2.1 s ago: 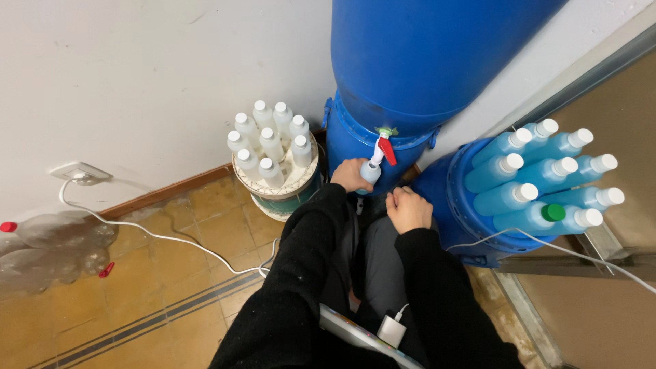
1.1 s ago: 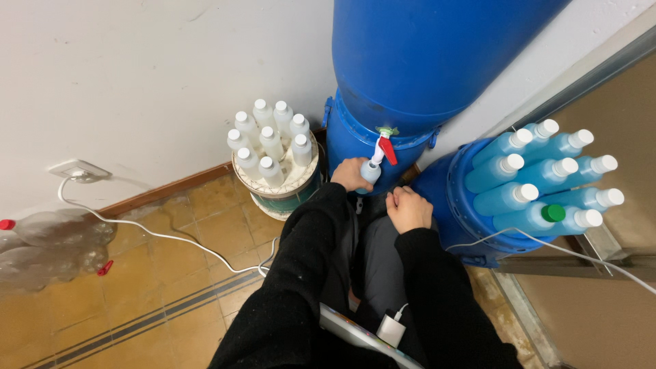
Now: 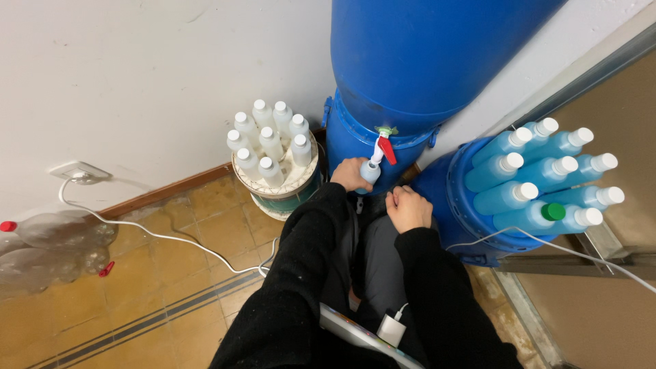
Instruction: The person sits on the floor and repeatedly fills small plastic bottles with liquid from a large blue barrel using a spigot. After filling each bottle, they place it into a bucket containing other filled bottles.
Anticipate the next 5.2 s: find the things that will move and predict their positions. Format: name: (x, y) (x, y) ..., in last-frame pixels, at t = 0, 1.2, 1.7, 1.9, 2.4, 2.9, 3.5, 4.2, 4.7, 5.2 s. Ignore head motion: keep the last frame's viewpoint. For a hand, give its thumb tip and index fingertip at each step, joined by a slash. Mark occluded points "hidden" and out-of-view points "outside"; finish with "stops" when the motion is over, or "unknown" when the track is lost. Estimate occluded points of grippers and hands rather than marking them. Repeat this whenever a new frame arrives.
right hand: (387, 194)/(398, 207) (387, 195)/(398, 208) (381, 171)/(394, 148) (387, 162)/(393, 143) (392, 169)/(396, 142) stops

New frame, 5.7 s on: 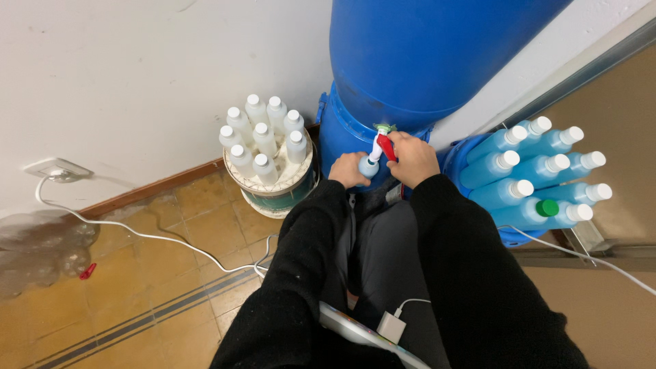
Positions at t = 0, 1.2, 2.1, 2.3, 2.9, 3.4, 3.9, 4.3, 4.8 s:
small translucent plastic bottle: (368, 167) (367, 186) (368, 192) (365, 188) (312, 168) (316, 162) (310, 148) (297, 149) (294, 148)
small translucent plastic bottle: (295, 147) (295, 147) (295, 147) (295, 147) (295, 147) (289, 125) (292, 160) (272, 208) (276, 203)
white bottle cap: hidden (386, 185) (376, 187) (371, 185) (316, 164) (323, 148) (312, 136) (298, 136) (294, 136)
white bottle cap: (295, 135) (295, 135) (295, 135) (295, 135) (295, 135) (289, 113) (274, 164) (259, 214) (263, 204)
left hand: (371, 185)/(369, 159) (365, 202)/(373, 179) (371, 214)/(371, 187) (374, 210)/(368, 184) (330, 184)/(315, 163) (292, 160)/(299, 130) (294, 167)/(294, 153) (267, 224)/(262, 207) (273, 210)/(268, 202)
right hand: (390, 165)/(388, 138) (387, 190)/(376, 177) (365, 192)/(382, 183) (366, 176)/(379, 174) (312, 172)/(316, 154) (319, 156)/(327, 142) (312, 142)/(316, 129) (298, 142)/(300, 131) (305, 154)/(298, 132)

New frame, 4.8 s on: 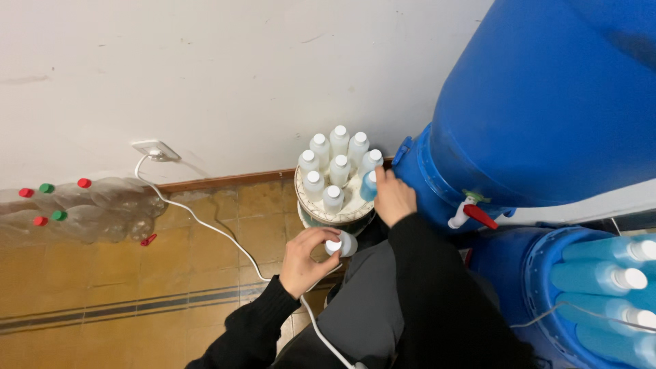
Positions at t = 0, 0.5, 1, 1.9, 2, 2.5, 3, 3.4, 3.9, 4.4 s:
small translucent plastic bottle: (344, 245) (422, 267) (456, 341) (438, 277) (442, 278) (436, 260) (422, 220) (435, 229) stops
red spigot handle: (480, 215) (480, 215) (480, 215) (480, 215) (480, 215) (480, 215) (471, 212) (470, 214) (467, 214) (464, 218)
white bottle cap: (333, 244) (435, 260) hidden hidden hidden (533, 236) hidden hidden hidden hidden
left hand: (340, 251)/(339, 243) (444, 310)/(425, 232) outside/(480, 343) (450, 299)/(454, 269) (458, 309)/(457, 272) (449, 265)/(444, 236) (426, 240)/(426, 212) (428, 247)/(435, 222) (432, 248)/(438, 222) (433, 250)/(440, 224)
right hand: (379, 196)/(378, 172) (407, 271)/(425, 226) (486, 335)/(481, 332) (440, 260)/(460, 260) (444, 259)/(459, 260) (521, 238)/(517, 234) (468, 223)/(493, 217) (463, 225)/(489, 236) (460, 218)/(476, 244) (491, 245)/(476, 262)

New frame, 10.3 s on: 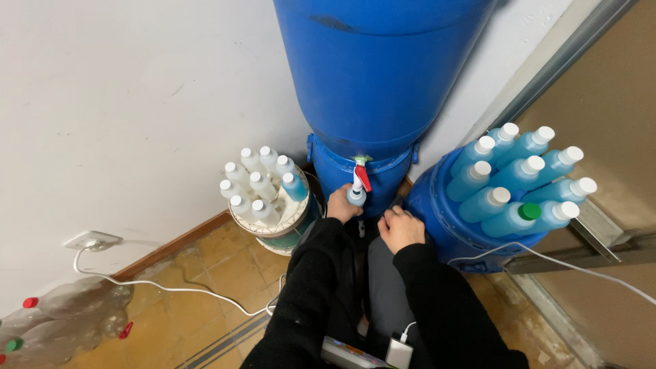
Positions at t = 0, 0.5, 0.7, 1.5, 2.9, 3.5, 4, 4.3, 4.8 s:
small translucent plastic bottle: (356, 197) (356, 196) (356, 196) (357, 196) (348, 195) (310, 229) (286, 258) (286, 261) (289, 256)
white bottle cap: hidden hidden hidden hidden hidden (303, 225) (273, 263) (277, 263) (279, 255)
left hand: (360, 213)/(357, 189) (360, 212)/(357, 189) (360, 212)/(357, 188) (362, 212)/(357, 188) (354, 211)/(349, 186) (325, 245)/(311, 214) (301, 276)/(292, 247) (300, 279)/(291, 248) (300, 273)/(294, 243)
right hand: (381, 220)/(390, 228) (381, 219)/(390, 228) (381, 218)/(391, 226) (364, 195)/(365, 169) (366, 187)/(367, 171) (303, 231)/(292, 222) (277, 265)/(263, 267) (277, 269)/(268, 265) (277, 259)/(283, 249)

